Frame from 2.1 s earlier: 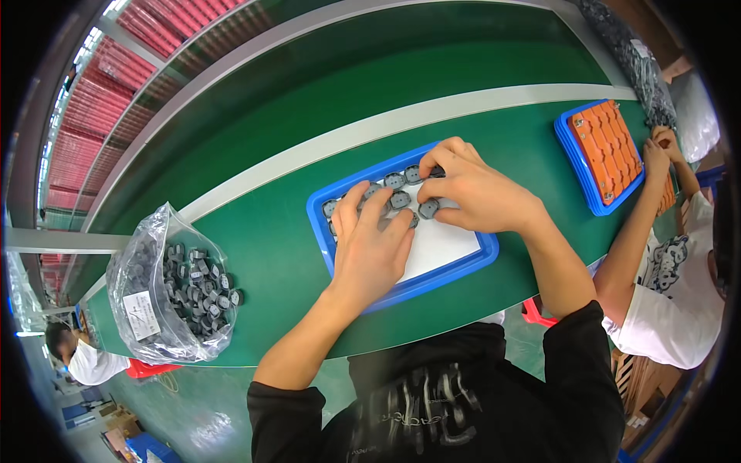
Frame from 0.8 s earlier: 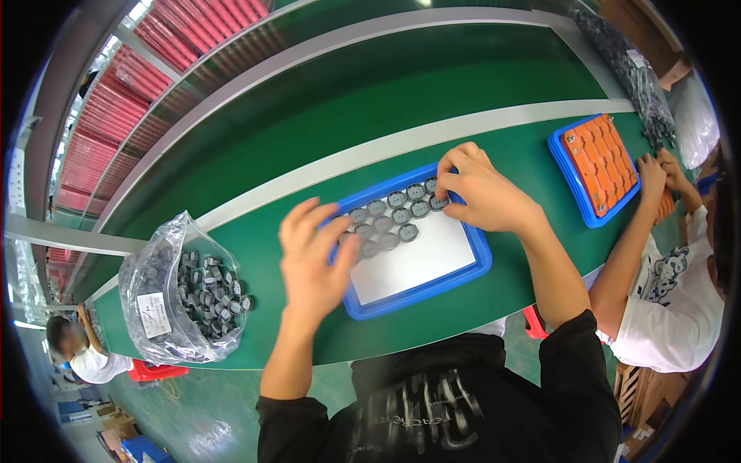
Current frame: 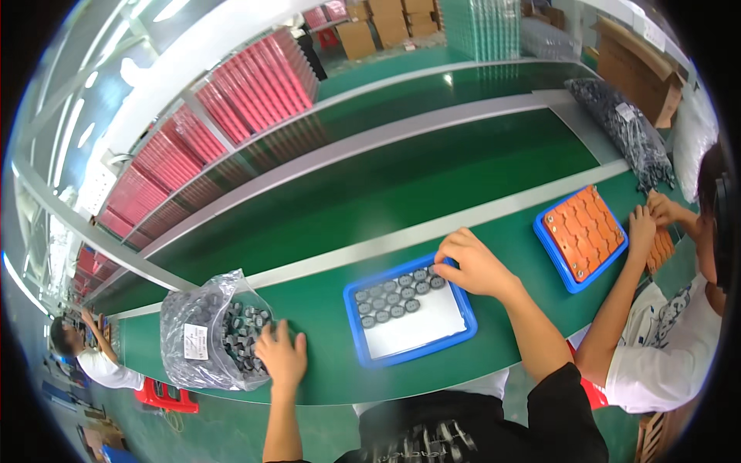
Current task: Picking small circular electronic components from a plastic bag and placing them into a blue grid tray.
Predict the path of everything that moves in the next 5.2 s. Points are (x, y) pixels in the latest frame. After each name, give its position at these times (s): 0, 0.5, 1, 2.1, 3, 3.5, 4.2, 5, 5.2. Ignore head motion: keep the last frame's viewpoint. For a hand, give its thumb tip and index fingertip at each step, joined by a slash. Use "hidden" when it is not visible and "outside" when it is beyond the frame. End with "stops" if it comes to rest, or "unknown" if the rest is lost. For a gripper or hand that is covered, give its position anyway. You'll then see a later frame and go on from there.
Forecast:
gray round component: hidden hidden hidden hidden (527, 313) (498, 312) (497, 312) (493, 314) (490, 312)
left hand: (296, 336)/(282, 323) (291, 320)/(283, 319) (298, 315)/(282, 315) (395, 328)/(393, 310) (252, 326)/(248, 317) (332, 347)/(328, 337) (324, 344)/(320, 337) (326, 352)/(325, 346) (321, 354)/(320, 347)
right hand: (437, 272)/(441, 265) (444, 264)/(447, 258) (446, 251)/(450, 247) (386, 313)/(364, 317) (523, 312)/(523, 297) (485, 321)/(491, 302) (498, 326)/(501, 310) (494, 330)/(493, 321) (491, 325)/(490, 316)

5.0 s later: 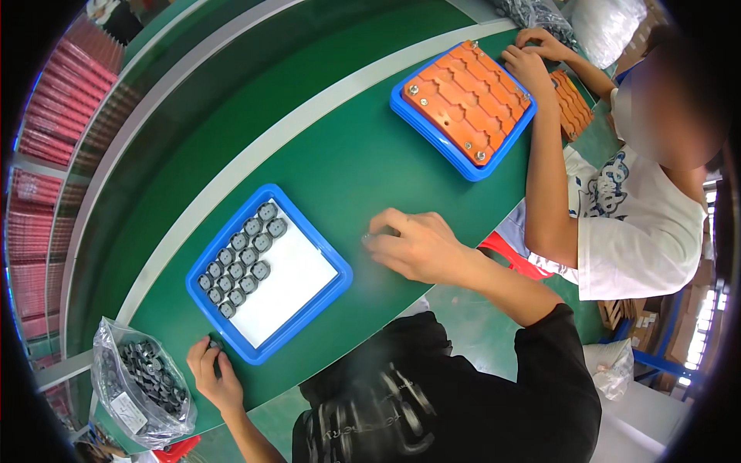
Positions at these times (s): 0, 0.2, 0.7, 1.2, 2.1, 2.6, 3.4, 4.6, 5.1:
gray round component: (214, 344) (213, 348) (214, 345) (277, 259) (270, 263) stops
gray round component: (369, 241) (363, 242) (364, 242) (295, 250) (284, 248) stops
gray round component: hidden hidden hidden hidden hidden hidden (196, 343) (236, 330) (233, 326)
gray round component: hidden hidden hidden hidden (392, 187) (395, 178) (362, 228) (253, 318) (242, 317)
left hand: (221, 354)/(215, 349) (218, 357)/(212, 351) (219, 354)/(214, 344) (283, 276)/(284, 260) (168, 366)/(160, 361) (159, 341)/(152, 343) (203, 348)/(198, 343) (255, 328)/(249, 321) (254, 325)/(245, 316)
right hand: (381, 257)/(375, 247) (374, 253)/(367, 243) (380, 249)/(374, 246) (311, 250)/(316, 249) (391, 195)/(384, 188) (394, 178)/(384, 164) (374, 238)/(368, 222) (282, 313)/(282, 312) (267, 304)/(258, 303)

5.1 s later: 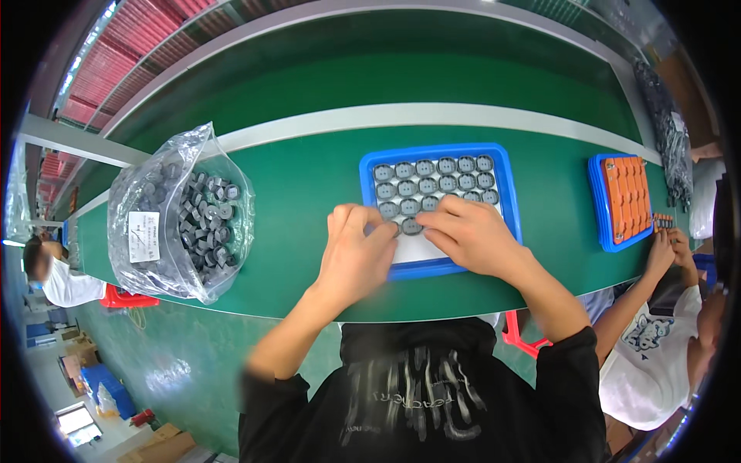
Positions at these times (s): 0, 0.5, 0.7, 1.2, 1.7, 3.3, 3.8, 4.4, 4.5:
gray round component: hidden hidden hidden (289, 212) (295, 219) hidden (307, 220) stops
left hand: (389, 243)/(394, 229) (280, 197)/(271, 184) (243, 205)/(230, 188) (295, 220)/(291, 204) (300, 223)/(299, 208) (306, 236)/(302, 224) (308, 233)/(307, 220) stops
right hand: (428, 232)/(422, 226) (571, 206)/(568, 195) (563, 210)/(562, 203) (519, 207)/(520, 199) (519, 230)/(518, 220) (533, 237)/(534, 224) (539, 233)/(538, 221) stops

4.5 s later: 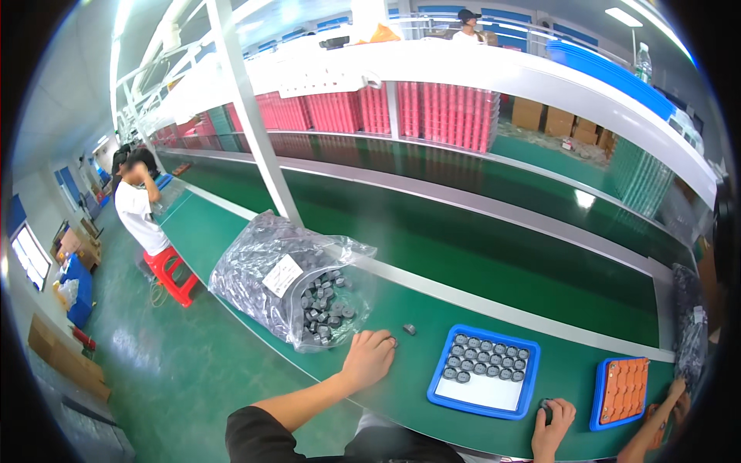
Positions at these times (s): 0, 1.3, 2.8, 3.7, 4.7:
gray round component: (545, 404) (538, 401) (457, 389) hidden hidden
gray round component: (409, 329) (409, 329) (409, 329) hidden (492, 337)
left hand: (390, 351)/(393, 343) (380, 351)/(384, 344) (440, 393)/(442, 389) (340, 317)/(343, 305) (369, 336)/(372, 328)
right hand: (542, 412)/(546, 405) (532, 406)/(536, 401) (461, 400)/(461, 397) (396, 341)/(397, 330) (482, 348)/(485, 331)

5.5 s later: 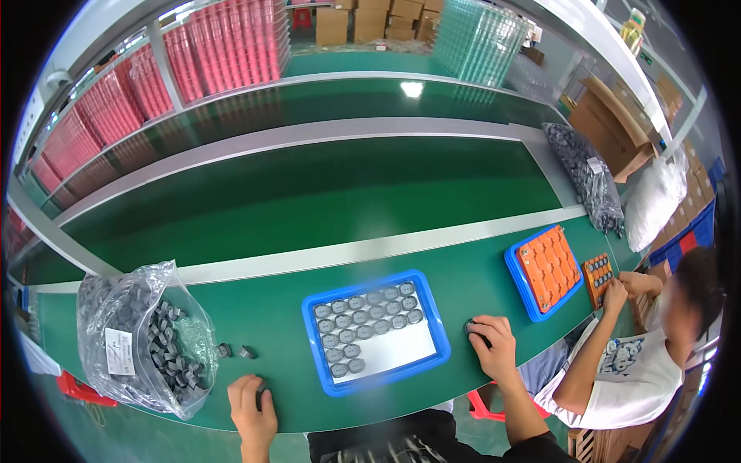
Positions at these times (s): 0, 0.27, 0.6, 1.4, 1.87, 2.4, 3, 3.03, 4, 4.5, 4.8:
gray round component: (262, 388) (257, 383) (258, 382) (379, 356) (374, 347) (369, 346) (363, 345) stops
gray round component: (471, 328) (473, 325) (474, 326) (399, 348) (384, 339) stops
gray round component: (225, 351) (225, 351) (225, 351) (225, 351) (225, 351) (252, 353) (282, 354) (282, 354) (282, 362) (361, 357) (405, 334)
gray round component: (248, 352) (248, 352) (248, 352) (248, 352) (248, 352) hidden hidden hidden (470, 329) (460, 330) (421, 335)
left hand: (261, 394)/(254, 381) (262, 392)/(260, 385) (263, 392)/(260, 386) (366, 361)/(371, 355) (364, 354)/(367, 345) (226, 353)/(220, 337) (288, 361)/(282, 352) (287, 361)/(282, 352) (286, 370)/(283, 360) (353, 366)/(362, 354) (400, 344)/(407, 337)
right hand: (472, 336)/(472, 328) (473, 336)/(475, 328) (473, 337)/(476, 329) (409, 354)/(408, 350) (392, 347)/(390, 344) (279, 355)/(266, 333) (411, 286)/(402, 276) (432, 286)/(425, 279) (480, 336)/(475, 328) (463, 340)/(466, 332) (428, 344)/(428, 339)

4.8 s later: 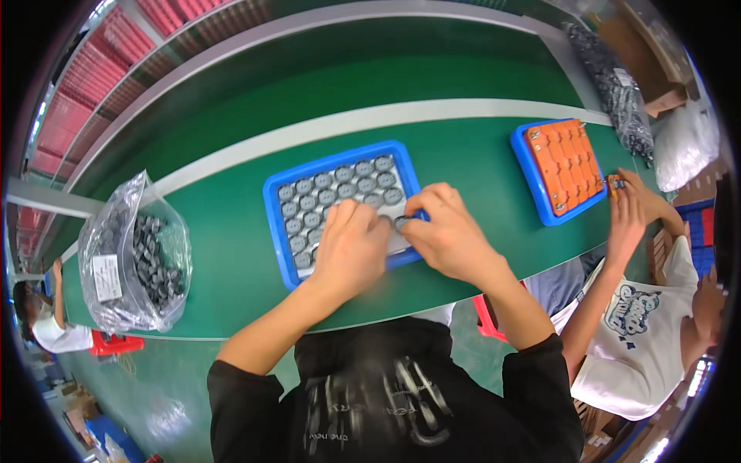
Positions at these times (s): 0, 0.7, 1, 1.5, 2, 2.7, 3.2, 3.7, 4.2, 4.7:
gray round component: (384, 222) (372, 218) (367, 217) (367, 217) (367, 217) (367, 217) (367, 217) (367, 217) (367, 217) hidden
gray round component: (403, 223) (393, 216) (389, 214) (389, 214) (389, 214) (389, 214) (389, 214) (389, 214) (389, 214) hidden
gray round component: hidden hidden hidden hidden hidden (239, 255) (227, 251) (227, 246) (318, 254) (326, 248)
gray round component: hidden hidden hidden hidden (321, 263) (449, 236) (436, 238) (445, 234) (369, 247) (344, 243)
left hand: (380, 235)/(387, 226) (337, 228)/(335, 214) (174, 248)/(156, 237) (157, 249)/(151, 242) (310, 279)/(307, 261) (240, 259)/(229, 251) (227, 261)/(222, 248) (231, 259)/(225, 249) (311, 269)/(310, 259) (308, 258)/(309, 247)
right hand: (413, 236)/(413, 230) (392, 224)/(396, 221) (434, 206)/(437, 201) (440, 204)/(443, 201) (330, 273)/(316, 244) (448, 240)/(458, 226) (441, 253)/(449, 229) (448, 245)/(447, 232) (384, 257)/(383, 249) (360, 252)/(355, 245)

